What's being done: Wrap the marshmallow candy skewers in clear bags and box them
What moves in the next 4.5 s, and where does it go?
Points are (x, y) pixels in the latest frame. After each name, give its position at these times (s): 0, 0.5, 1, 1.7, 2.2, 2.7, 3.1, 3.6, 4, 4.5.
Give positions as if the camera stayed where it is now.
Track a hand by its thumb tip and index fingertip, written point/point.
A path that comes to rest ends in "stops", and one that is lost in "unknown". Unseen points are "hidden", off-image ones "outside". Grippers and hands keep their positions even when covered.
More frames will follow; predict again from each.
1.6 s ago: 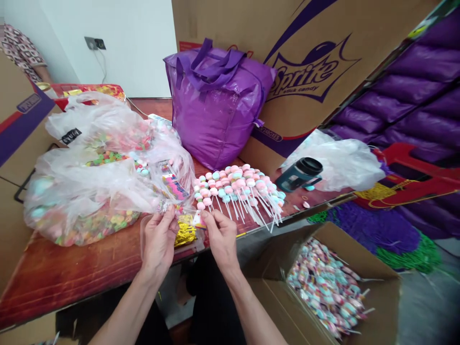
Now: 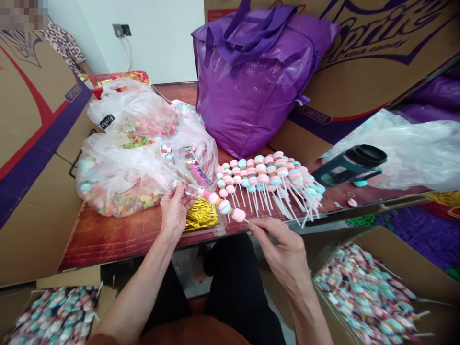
marshmallow candy skewer: (224, 206) (213, 210) (210, 209) (210, 209) (210, 207) (205, 207) (207, 208) (204, 204) (200, 206) (193, 201)
clear printed candy bag: (196, 193) (196, 198) (197, 196) (199, 197) (200, 198) (198, 199) (199, 201) (200, 200) (197, 202) (192, 200)
left hand: (186, 180)/(183, 187) (189, 184)/(188, 186) (201, 190)/(201, 188) (200, 189)/(201, 190) (199, 191)/(202, 192) (200, 194)/(203, 200) (199, 194)/(202, 202) (208, 203)/(210, 205) (201, 195)/(200, 196) (192, 190)/(192, 193)
right hand: (250, 225)/(247, 227) (238, 224)/(234, 227) (229, 227)/(227, 237) (223, 227)/(221, 238) (226, 222)/(223, 231) (222, 222)/(220, 230) (225, 224)/(219, 228) (217, 220)/(212, 224) (216, 221)/(213, 230) (212, 225)/(210, 233)

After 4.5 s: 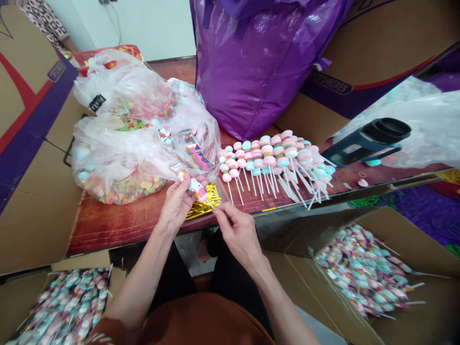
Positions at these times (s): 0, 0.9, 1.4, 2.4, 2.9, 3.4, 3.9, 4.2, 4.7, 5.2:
marshmallow candy skewer: (195, 186) (194, 182) (203, 175) (192, 178) (189, 183) (166, 199) (164, 188) (162, 181) (167, 177) (197, 178)
clear printed candy bag: (193, 185) (194, 182) (203, 177) (193, 180) (190, 183) (165, 196) (164, 185) (162, 178) (167, 174) (197, 176)
left hand: (193, 174)/(193, 178) (202, 180)/(206, 184) (200, 189)/(201, 187) (187, 193)/(193, 198) (204, 195)/(208, 197) (173, 221)/(181, 212) (168, 203)/(173, 200) (163, 197)/(162, 200) (167, 192)/(165, 194) (188, 195)/(185, 198)
right hand: (216, 209)/(214, 218) (208, 210)/(209, 225) (211, 206)/(209, 218) (211, 209)/(208, 221) (206, 217)/(208, 234) (177, 215)/(176, 238) (203, 196)/(200, 198) (206, 197)/(202, 197) (209, 195)/(200, 196) (189, 197)/(191, 202)

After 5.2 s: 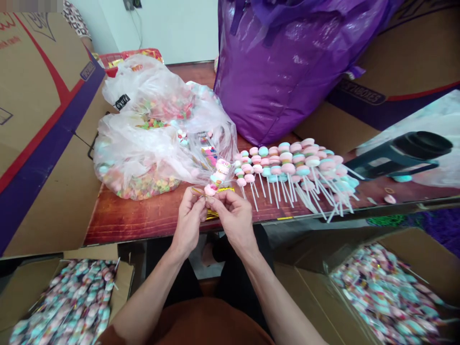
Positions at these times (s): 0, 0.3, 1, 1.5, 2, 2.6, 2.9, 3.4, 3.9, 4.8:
marshmallow candy skewer: (217, 179) (217, 178) (232, 184) (221, 178) (222, 226) (270, 201) (457, 259) hidden hidden hidden
clear printed candy bag: (218, 177) (218, 176) (233, 182) (222, 175) (220, 229) (270, 199) outside hidden hidden hidden
gold twist tie: (201, 193) (209, 196) (221, 203) (219, 197) (239, 199) (278, 234) (405, 269) hidden hidden hidden
clear printed candy bag: hidden hidden hidden hidden hidden hidden hidden hidden (211, 155) (238, 198)
left hand: (208, 196)/(203, 199) (211, 194)/(204, 202) (222, 200)/(222, 202) (223, 197)/(214, 199) (213, 183)/(233, 205) (290, 232)/(287, 241) (235, 165)/(235, 164) (212, 147)/(210, 148) (206, 141)/(205, 143) (234, 183)/(229, 188)
right hand: (208, 198)/(210, 203) (212, 198)/(212, 202) (220, 202)/(220, 202) (227, 206)/(216, 202) (244, 199)/(237, 203) (278, 247)/(269, 243) (375, 269)/(368, 273) (336, 234)/(333, 232) (264, 216)/(257, 215) (250, 190)/(251, 210)

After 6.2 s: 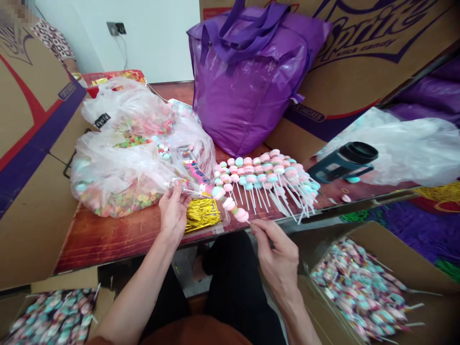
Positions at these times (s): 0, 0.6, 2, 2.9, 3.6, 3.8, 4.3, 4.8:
marshmallow candy skewer: (229, 204) (229, 209) (215, 210) (202, 200) (184, 194) (174, 202) (158, 202) (166, 190)
clear printed candy bag: (195, 189) (196, 192) (199, 201) (201, 198) (184, 194) (172, 198) (157, 198) (166, 186)
left hand: (181, 178)/(180, 184) (179, 181)/(179, 186) (191, 186)/(190, 189) (208, 197)/(211, 203) (198, 206)/(203, 208) (183, 217)/(188, 210) (167, 213)/(170, 213) (170, 204)/(171, 210)
right hand: (254, 227)/(249, 226) (258, 229)/(252, 227) (238, 229)/(234, 235) (216, 218)/(215, 230) (201, 225)/(198, 235) (185, 222)/(183, 239) (201, 214)/(197, 218) (207, 208)/(202, 210)

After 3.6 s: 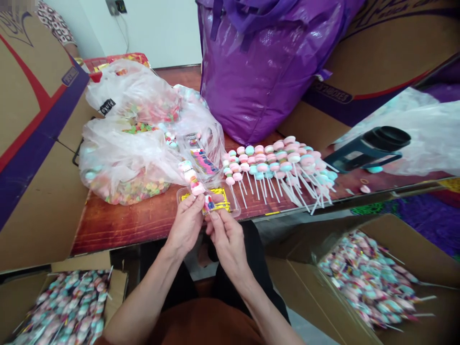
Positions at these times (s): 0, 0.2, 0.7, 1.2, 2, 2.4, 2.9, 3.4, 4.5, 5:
marshmallow candy skewer: (194, 182) (184, 190) (167, 190) (176, 177) (201, 177) (193, 174) (210, 184) (224, 189) (258, 197) (347, 234)
clear printed candy bag: (194, 182) (182, 186) (167, 186) (176, 173) (202, 174) (193, 171) (211, 181) (225, 186) (259, 195) (347, 231)
gold twist tie: hidden hidden hidden (213, 196) (191, 192) (193, 193) (207, 205) (214, 209) (249, 208) (339, 261)
left hand: (210, 194)/(213, 196) (194, 204)/(199, 198) (177, 201)/(180, 201) (180, 192)/(180, 198) (202, 193)/(195, 193) (190, 189)/(185, 196) (206, 201)/(200, 207) (215, 203)/(213, 204) (251, 204)/(250, 214) (281, 230)/(286, 231)
right hand: (212, 213)/(208, 223) (195, 210)/(194, 227) (210, 203)/(206, 207) (217, 196)/(212, 199) (201, 198)/(203, 204) (202, 200)/(200, 197) (210, 202)/(212, 208) (215, 204)/(212, 207) (263, 211)/(251, 214) (335, 262)/(334, 265)

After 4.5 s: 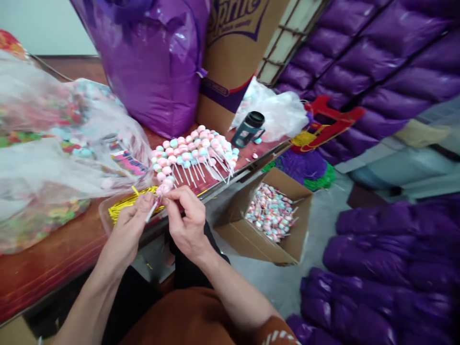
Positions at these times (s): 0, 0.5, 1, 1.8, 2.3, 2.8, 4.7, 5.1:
marshmallow candy skewer: (165, 187) (243, 192) hidden hidden hidden hidden hidden hidden
clear printed candy bag: (165, 185) (243, 190) hidden hidden hidden hidden hidden hidden
gold twist tie: (159, 199) (243, 212) hidden hidden hidden hidden hidden hidden
clear printed candy bag: hidden hidden hidden (128, 163) (135, 181) (142, 192) (114, 193) (112, 193)
left hand: (157, 195)/(165, 204) (198, 207)/(203, 206) (116, 174)/(120, 172) (114, 153)/(116, 155) (135, 181)/(136, 183) (128, 185)/(131, 190) (95, 184)/(99, 189) (89, 183)/(98, 187)
right hand: (169, 198)/(162, 204) (241, 214)/(242, 216) (181, 203)/(177, 203) (145, 206)/(138, 207) (145, 186)/(143, 192) (156, 184)/(163, 200) (179, 207)/(176, 210) (173, 210)/(172, 214)

